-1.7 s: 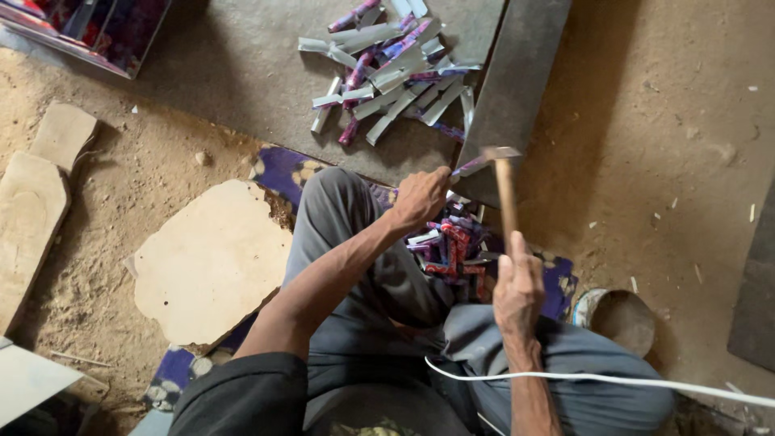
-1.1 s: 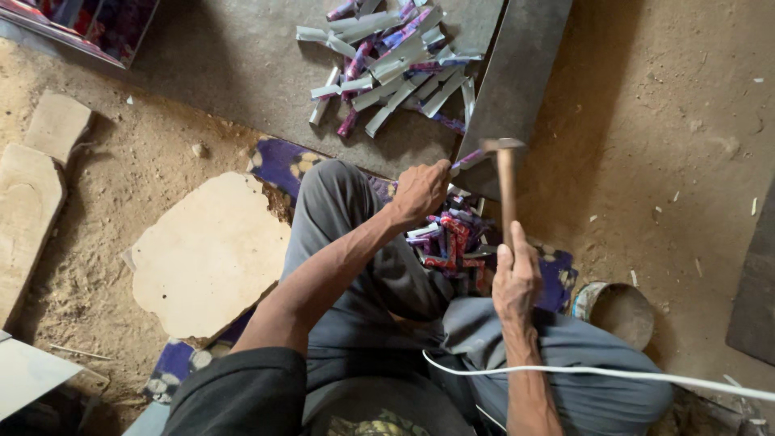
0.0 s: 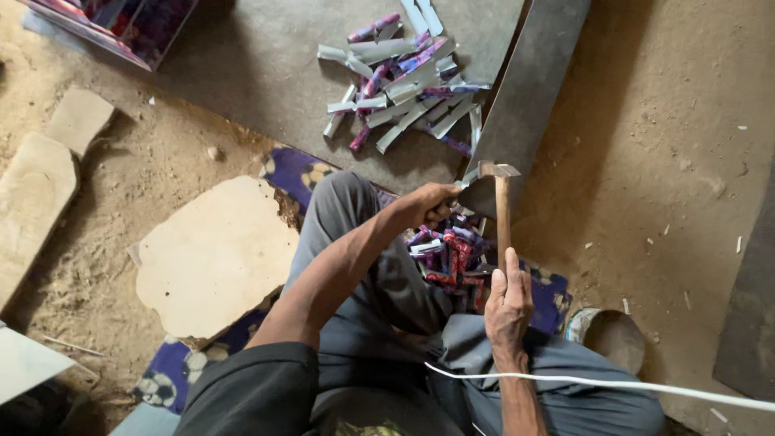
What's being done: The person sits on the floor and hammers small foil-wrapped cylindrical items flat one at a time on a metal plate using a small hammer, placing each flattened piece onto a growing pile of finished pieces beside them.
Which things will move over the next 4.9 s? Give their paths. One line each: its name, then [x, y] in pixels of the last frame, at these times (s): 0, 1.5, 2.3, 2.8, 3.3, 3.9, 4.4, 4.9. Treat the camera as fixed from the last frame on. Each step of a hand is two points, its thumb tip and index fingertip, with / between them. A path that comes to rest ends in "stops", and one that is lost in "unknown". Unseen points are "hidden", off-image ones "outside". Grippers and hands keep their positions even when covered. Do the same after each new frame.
small wooden-handled hammer: [503, 216] [503, 238] [511, 220] [519, 224] [515, 244] [557, 229] [524, 229] [535, 226]
purple and silver foil strip: [466, 180] [468, 316] [501, 257] [476, 190] stops
left hand: [461, 188]/[454, 204] [460, 321]/[456, 307] [498, 263]/[499, 272] [476, 193]/[468, 207] [476, 193]/[469, 204] [476, 189]/[472, 192] [473, 193]/[470, 191] [460, 189]/[462, 195]
right hand: [497, 274]/[509, 250] [457, 322]/[457, 300] [511, 278]/[528, 253] [508, 277]/[521, 256] [514, 311]/[537, 281] [540, 310]/[563, 278] [515, 298]/[533, 270] [523, 294]/[543, 269]

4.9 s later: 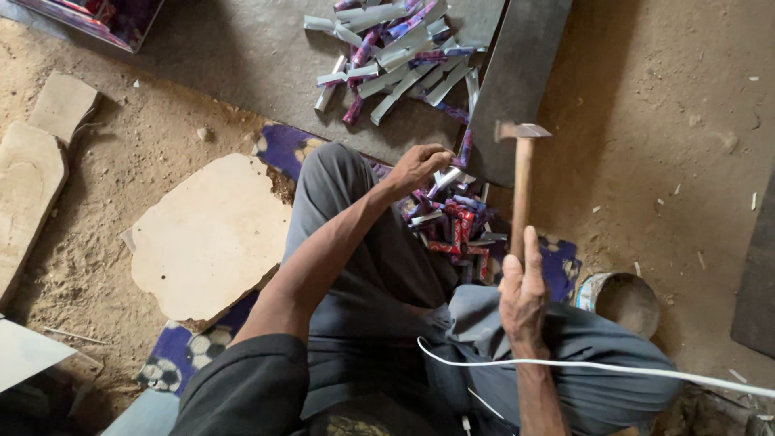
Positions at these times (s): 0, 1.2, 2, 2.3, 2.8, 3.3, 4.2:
small wooden-handled hammer: [523, 184] [527, 179] [522, 206] [526, 193] [519, 177] [511, 160] [537, 192]
purple and silver foil strip: [464, 153] [473, 155] [483, 127] [482, 145] [482, 143] [481, 141] hidden
left hand: [446, 158]/[449, 165] [470, 156]/[456, 161] [474, 132]/[465, 152] [477, 128]/[454, 155] [474, 131]/[450, 156] [470, 131]/[450, 153] [407, 108]/[392, 106]
right hand: [515, 258]/[534, 230] [522, 249]/[537, 217] [518, 267]/[533, 240] [519, 270]/[537, 243] [516, 245]/[531, 218] [513, 227]/[526, 200] [526, 256]/[547, 228]

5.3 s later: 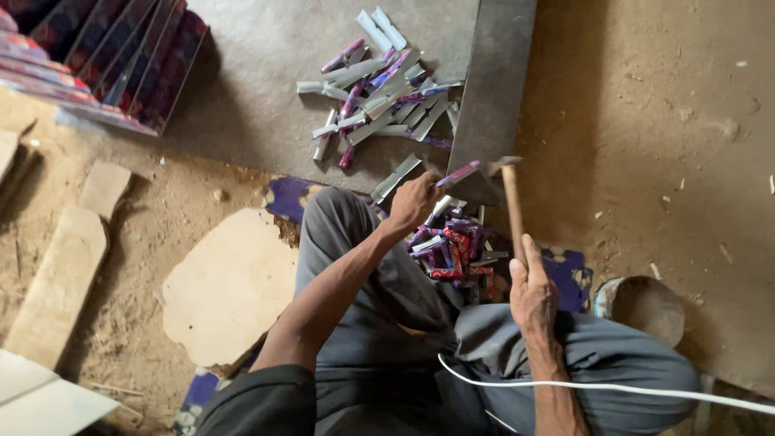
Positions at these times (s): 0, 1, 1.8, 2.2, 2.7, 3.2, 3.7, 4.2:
small wooden-handled hammer: [513, 208] [488, 198] [507, 197] [520, 184] [479, 204] [498, 213] [492, 217] [492, 217]
pink-purple and silver foil strip: [457, 176] [458, 174] [456, 175] [455, 175] [452, 179] [444, 171] [471, 273] [474, 290]
left hand: [441, 188]/[436, 184] [448, 185]/[442, 189] [444, 187]/[438, 195] [452, 186]/[448, 208] [452, 186]/[447, 207] [434, 186]/[436, 191] [457, 279]/[456, 262] [458, 293]/[461, 274]
right hand: [515, 261]/[527, 237] [496, 259]/[506, 231] [510, 262]/[521, 237] [516, 258]/[530, 231] [493, 263]/[499, 236] [502, 257]/[505, 237] [461, 288]/[467, 275] [463, 306]/[454, 284]

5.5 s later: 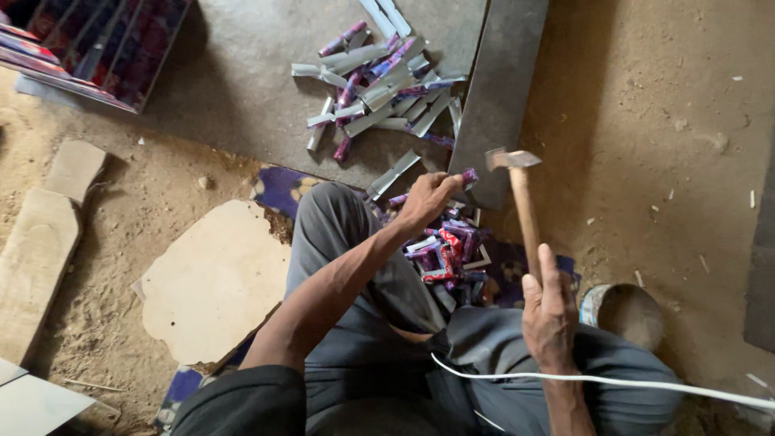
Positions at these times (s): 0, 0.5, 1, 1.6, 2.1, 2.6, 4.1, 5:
small wooden-handled hammer: [524, 212] [556, 206] [501, 219] [507, 188] [505, 223] [519, 216] [504, 208] [502, 207]
silver folded foil strip: [394, 174] [394, 174] [394, 174] [394, 174] [394, 174] [394, 174] [400, 170] [399, 152]
left hand: [457, 180]/[452, 191] [454, 182]/[453, 180] [457, 185]/[453, 186] [461, 176]/[454, 182] [459, 183]/[454, 182] [449, 158]/[440, 180] [391, 177]/[387, 174] [408, 176]/[393, 172]
right hand: [527, 278]/[545, 248] [538, 280]/[562, 254] [507, 277]/[519, 249] [513, 250]/[522, 218] [507, 280]/[518, 253] [513, 280]/[528, 254] [506, 264]/[517, 238] [503, 259]/[515, 234]

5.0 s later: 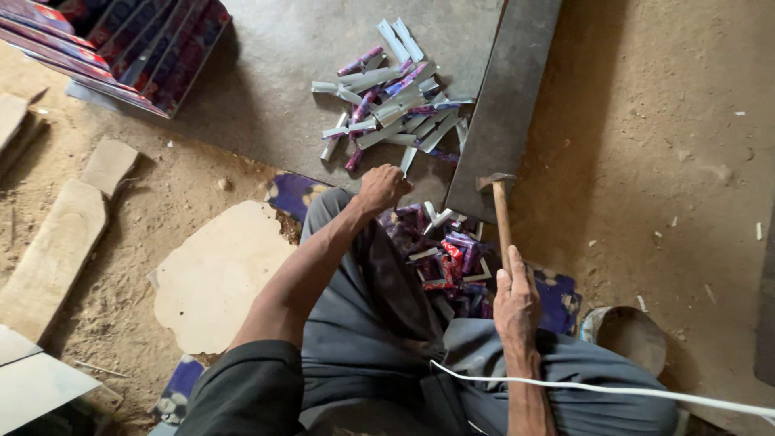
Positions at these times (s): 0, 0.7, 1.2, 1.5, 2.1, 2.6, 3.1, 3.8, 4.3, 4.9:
small wooden-handled hammer: [501, 220] [503, 220] [501, 223] [498, 225] [503, 223] [491, 207] [495, 205] [504, 202] [496, 210] [493, 229]
silver folded foil strip: [406, 165] [406, 183] [402, 186] [399, 188] [393, 193] stops
blue-pink and silver foil strip: hidden hidden [417, 163] [409, 155] [458, 177] [464, 180] [464, 181] [461, 180] [461, 182] [465, 221]
left hand: [413, 188]/[400, 184] [400, 198]/[391, 194] [401, 165]/[395, 157] [397, 160]/[391, 160] [440, 189]/[438, 183] [450, 194]/[445, 193] [449, 196]/[443, 196] [451, 195]/[449, 208] [453, 193]/[447, 207] [439, 227]/[431, 225]
right hand: [501, 271]/[513, 247] [501, 272]/[514, 246] [496, 273]/[513, 248] [495, 275]/[515, 252] [501, 276]/[518, 252] [492, 267]/[506, 240] [497, 260]/[511, 233] [501, 260]/[519, 235] [491, 270]/[506, 246] [486, 258]/[507, 235]

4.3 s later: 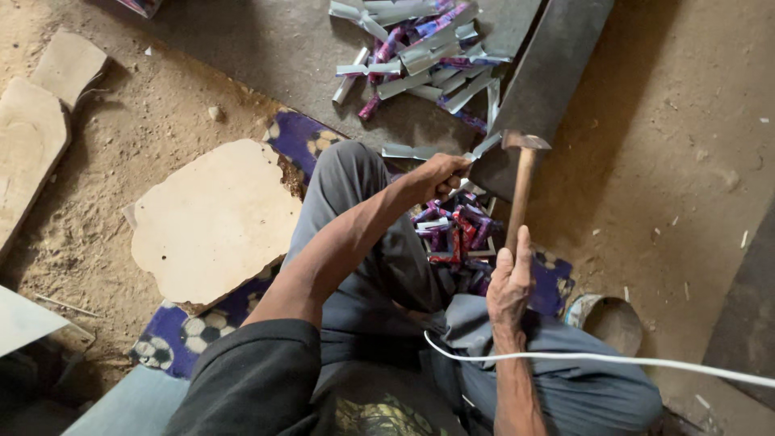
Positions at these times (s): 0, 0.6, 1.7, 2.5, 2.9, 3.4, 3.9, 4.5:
small wooden-handled hammer: [522, 189] [515, 208] [523, 191] [530, 199] [539, 212] [583, 211] [532, 207] [531, 198]
blue-pink and silver foil strip: [482, 149] [482, 193] [506, 241] [494, 162] [497, 163] [490, 157] [490, 159] [482, 161]
left hand: [470, 159]/[462, 174] [453, 195]/[445, 193] [505, 277]/[517, 229] [484, 159]/[479, 173] [489, 159]/[480, 172] [485, 163]/[484, 164] [481, 166]/[478, 166] [472, 159]/[469, 169]
right hand: [503, 250]/[523, 227] [501, 237]/[527, 217] [513, 246]/[506, 233] [509, 250]/[529, 231] [526, 285]/[549, 257] [548, 288]/[578, 266] [519, 277]/[540, 251] [515, 260]/[537, 235]

